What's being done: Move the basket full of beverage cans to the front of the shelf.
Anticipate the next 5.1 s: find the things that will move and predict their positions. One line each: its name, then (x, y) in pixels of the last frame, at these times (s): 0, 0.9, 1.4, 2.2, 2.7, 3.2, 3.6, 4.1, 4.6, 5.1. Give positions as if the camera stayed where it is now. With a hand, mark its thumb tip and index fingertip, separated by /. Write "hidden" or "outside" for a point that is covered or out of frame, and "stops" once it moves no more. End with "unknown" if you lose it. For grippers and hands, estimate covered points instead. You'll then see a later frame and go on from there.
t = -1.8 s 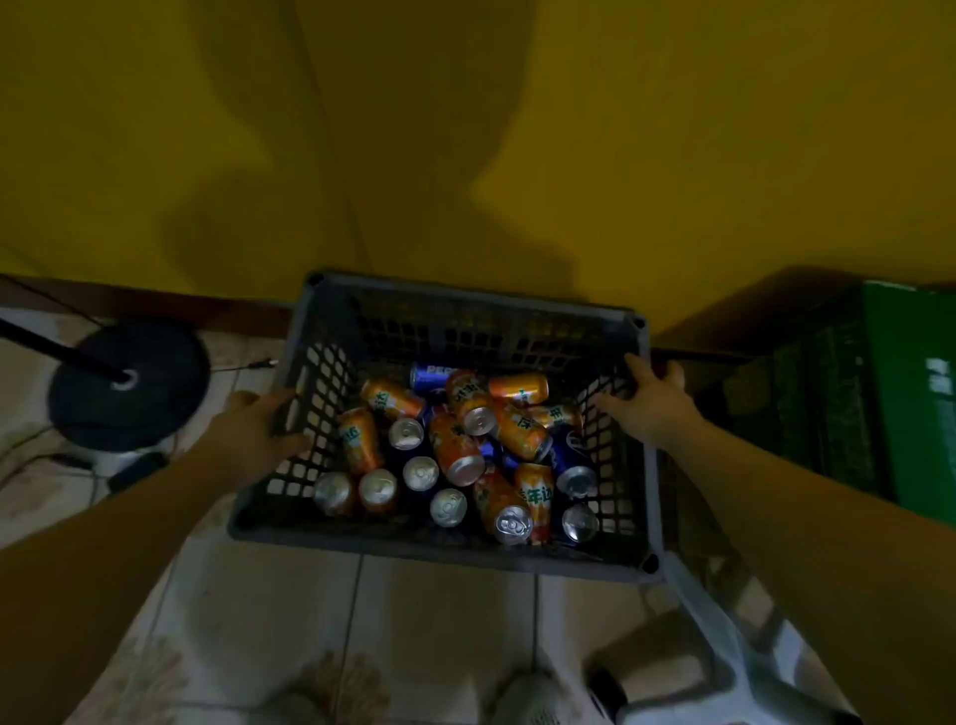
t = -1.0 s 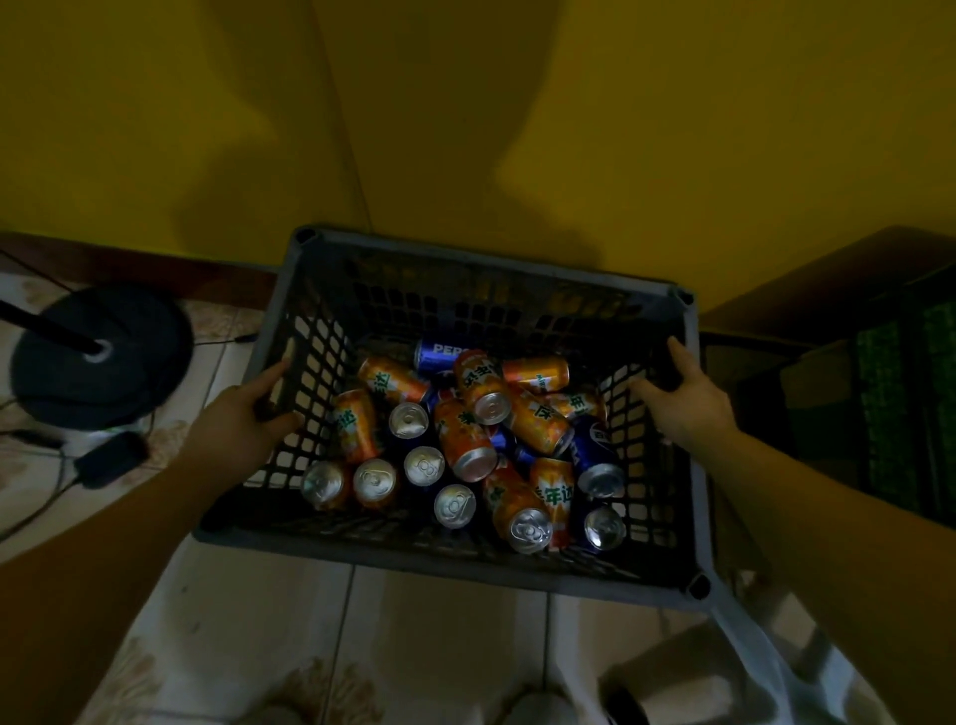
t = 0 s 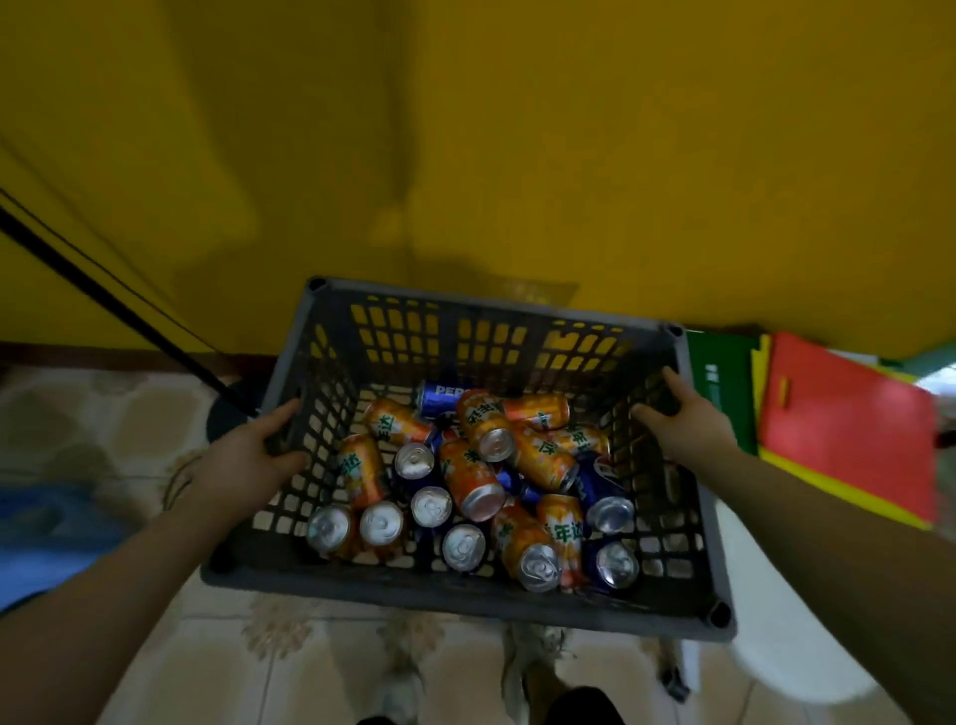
dark plastic basket: (475, 457) outside hidden hidden hidden hidden hidden hidden hidden hidden
left hand: (307, 454)/(294, 394) (879, 676)/(925, 517) outside unknown

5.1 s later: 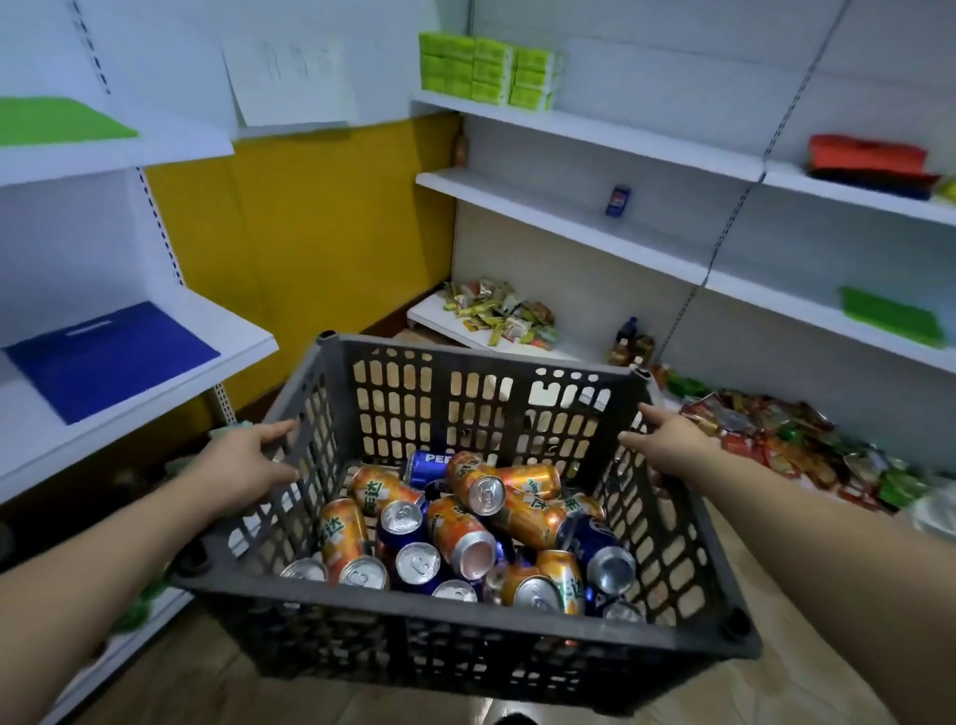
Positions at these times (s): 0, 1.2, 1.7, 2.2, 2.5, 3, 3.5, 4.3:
dark plastic basket: (466, 520) (461, 262) (412, 235) (372, 232) (374, 255) (390, 302) (384, 335) (379, 343)
left hand: (300, 474)/(296, 415) (379, 249)/(367, 233) (342, 237)/(324, 224) (312, 243)/(292, 231) (323, 269)/(301, 263) (352, 322)/(334, 316) (353, 359)/(335, 353) (353, 368)/(332, 362)
right hand: (623, 434)/(645, 402) (530, 228)/(542, 218) (461, 198)/(466, 190) (412, 199)/(414, 190) (403, 221)/(403, 215) (409, 271)/(405, 264) (401, 304)/(398, 297) (396, 316)/(392, 307)

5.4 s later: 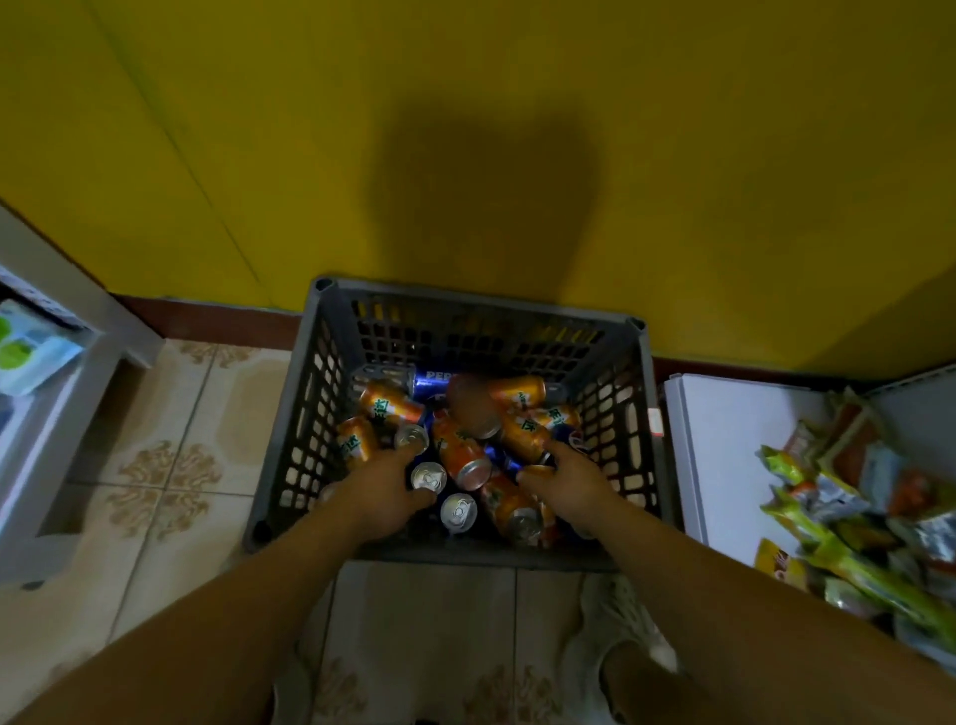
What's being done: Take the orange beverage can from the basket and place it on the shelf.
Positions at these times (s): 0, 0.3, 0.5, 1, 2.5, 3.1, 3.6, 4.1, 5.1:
orange Mirinda can: (474, 405) (471, 395) (470, 396) (530, 396) hidden hidden hidden outside outside
left hand: (434, 489)/(425, 442) (455, 446)/(453, 413) (452, 430)/(446, 400) (513, 437)/(500, 355) unknown
right hand: (513, 474)/(529, 451) (472, 413)/(493, 399) (454, 405)/(487, 390) (533, 406)/(552, 352) unknown

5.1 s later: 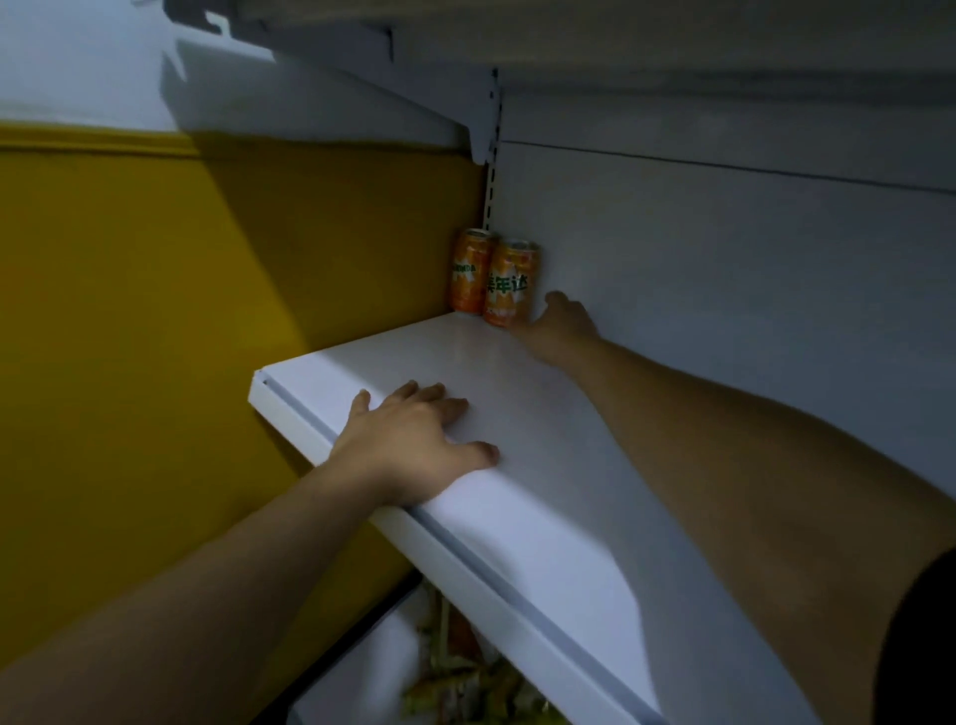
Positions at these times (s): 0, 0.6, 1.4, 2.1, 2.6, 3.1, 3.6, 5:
orange Mirinda can: hidden hidden outside outside outside outside outside (617, 379)
left hand: (503, 441)/(472, 389) (288, 717)/(258, 562) unknown
right hand: (499, 315)/(545, 299) (366, 483)/(431, 391) outside outside outside outside outside (580, 396)/(629, 322)

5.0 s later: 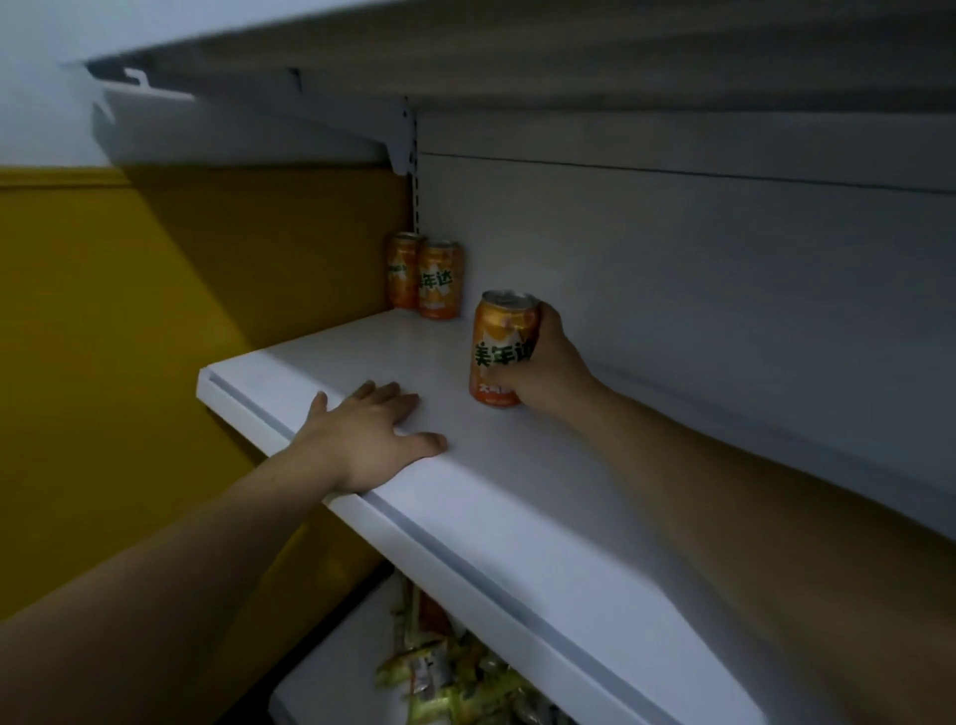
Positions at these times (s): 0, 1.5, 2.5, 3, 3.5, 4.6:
orange Mirinda can: (503, 348) (466, 294) stops
orange Mirinda can: outside outside outside outside outside (535, 445)
left hand: (446, 433)/(421, 387) (306, 503)/(289, 437) outside outside outside (483, 501)/(447, 436)
right hand: (478, 367)/(522, 303) (333, 365)/(375, 319) outside outside outside (516, 424)/(555, 360)

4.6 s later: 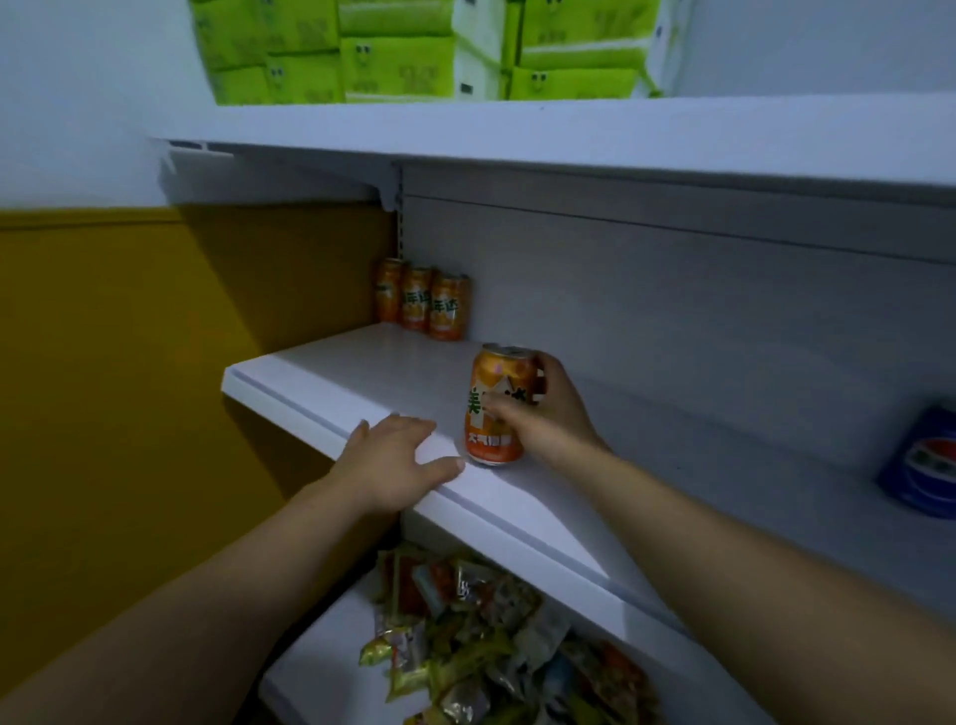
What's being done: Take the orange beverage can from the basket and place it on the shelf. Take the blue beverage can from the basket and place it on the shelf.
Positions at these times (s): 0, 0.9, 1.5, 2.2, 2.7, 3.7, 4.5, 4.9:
orange Mirinda can: (499, 405) (478, 323) (480, 315) (471, 323) stops
left hand: (463, 451)/(434, 411) (453, 422)/(436, 388) (453, 422)/(435, 389) (206, 632)/(176, 560) outside outside outside outside
right hand: (486, 392)/(512, 351) (463, 332)/(494, 300) (465, 326)/(498, 314) (223, 460)/(273, 402) outside outside outside outside/(24, 665)

